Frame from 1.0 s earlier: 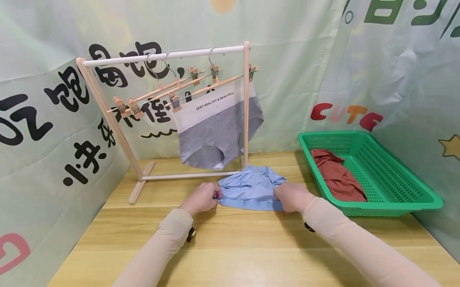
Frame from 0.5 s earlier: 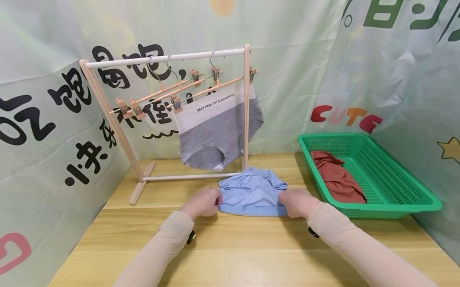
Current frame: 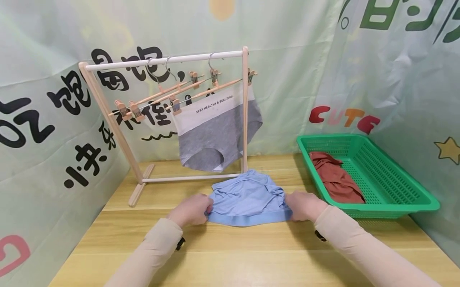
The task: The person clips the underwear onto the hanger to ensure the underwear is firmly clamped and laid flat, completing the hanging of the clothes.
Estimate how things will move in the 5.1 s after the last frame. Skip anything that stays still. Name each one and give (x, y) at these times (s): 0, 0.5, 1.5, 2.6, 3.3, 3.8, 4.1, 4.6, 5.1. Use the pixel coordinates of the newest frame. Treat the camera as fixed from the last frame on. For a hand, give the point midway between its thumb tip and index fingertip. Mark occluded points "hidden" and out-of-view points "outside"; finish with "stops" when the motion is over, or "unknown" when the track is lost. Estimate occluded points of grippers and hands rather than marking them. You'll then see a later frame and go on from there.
light blue underwear: (249, 200) (246, 200) (242, 194) (262, 172) (272, 171) (288, 165) (277, 191) (276, 209) (277, 209)
left hand: (207, 216) (208, 214) (203, 214) (215, 193) (233, 193) (260, 193) (246, 214) (242, 231) (257, 246)
right hand: (296, 214) (286, 209) (284, 181) (307, 141) (314, 126) (319, 93) (273, 122) (277, 180) (276, 184)

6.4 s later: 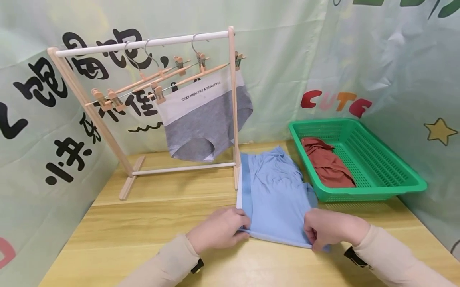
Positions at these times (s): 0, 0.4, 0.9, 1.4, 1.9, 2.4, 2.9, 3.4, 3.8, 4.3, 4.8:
left hand: (251, 236) (255, 234) (249, 202) (249, 204) (249, 204) (249, 204) (251, 204) (253, 206) (257, 228) (257, 227) (258, 222)
right hand: (323, 249) (292, 226) (272, 172) (275, 171) (275, 166) (274, 167) (275, 168) (272, 165) (248, 157) stops

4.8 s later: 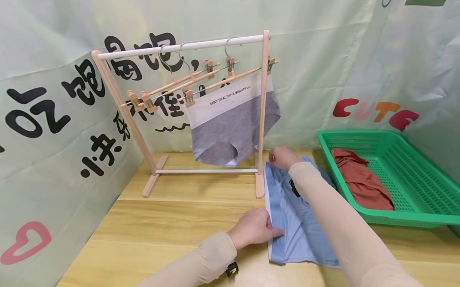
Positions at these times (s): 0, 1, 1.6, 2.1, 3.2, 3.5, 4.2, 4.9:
light blue underwear: (296, 215) (303, 212) (304, 212) (298, 212) (295, 220) (295, 221) (303, 226) (305, 218)
left hand: (280, 236) (279, 236) (275, 241) (267, 244) (273, 268) (272, 270) (285, 248) (292, 245)
right hand: (274, 164) (284, 150) (289, 146) (281, 150) (270, 167) (270, 167) (295, 207) (326, 230)

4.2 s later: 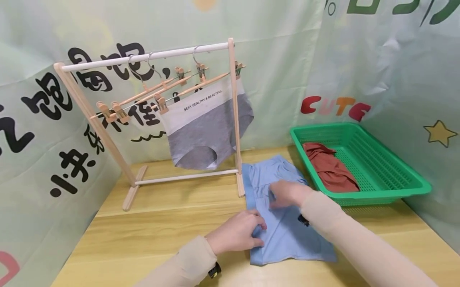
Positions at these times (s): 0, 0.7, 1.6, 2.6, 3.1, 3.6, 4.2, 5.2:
light blue underwear: (283, 217) (285, 209) (286, 209) (292, 209) (291, 204) (292, 205) (293, 206) (287, 214)
left hand: (268, 240) (274, 236) (290, 174) (304, 172) (270, 179) (267, 175) (275, 175) (244, 157)
right hand: (275, 201) (304, 218) (305, 232) (314, 235) (287, 252) (284, 265) (288, 271) (270, 214)

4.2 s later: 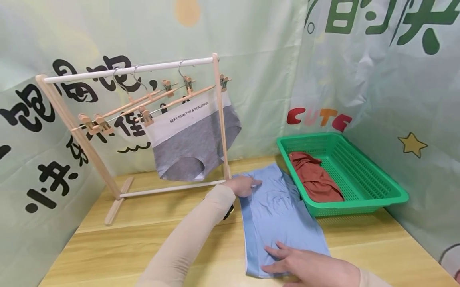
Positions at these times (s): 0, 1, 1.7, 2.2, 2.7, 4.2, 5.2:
light blue underwear: (279, 217) (272, 227) stops
wooden clip hanger: (143, 104) (143, 104) (143, 104) (142, 103) (146, 101) (132, 103) (130, 113)
left hand: (262, 185) (229, 168) (166, 158) (122, 117) (134, 106) (117, 121) (111, 136)
right hand: (274, 284) (255, 226) (243, 204) (236, 200) (234, 206) (240, 207) (240, 209)

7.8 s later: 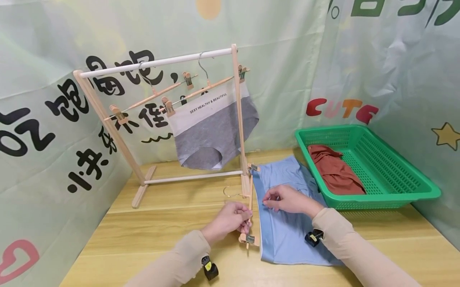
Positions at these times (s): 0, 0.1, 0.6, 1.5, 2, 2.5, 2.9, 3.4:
left hand: (257, 218) (260, 220) (262, 222) (256, 237) (256, 255) (253, 252) stops
right hand: (268, 206) (268, 206) (269, 207) (277, 249) (275, 267) (277, 266) stops

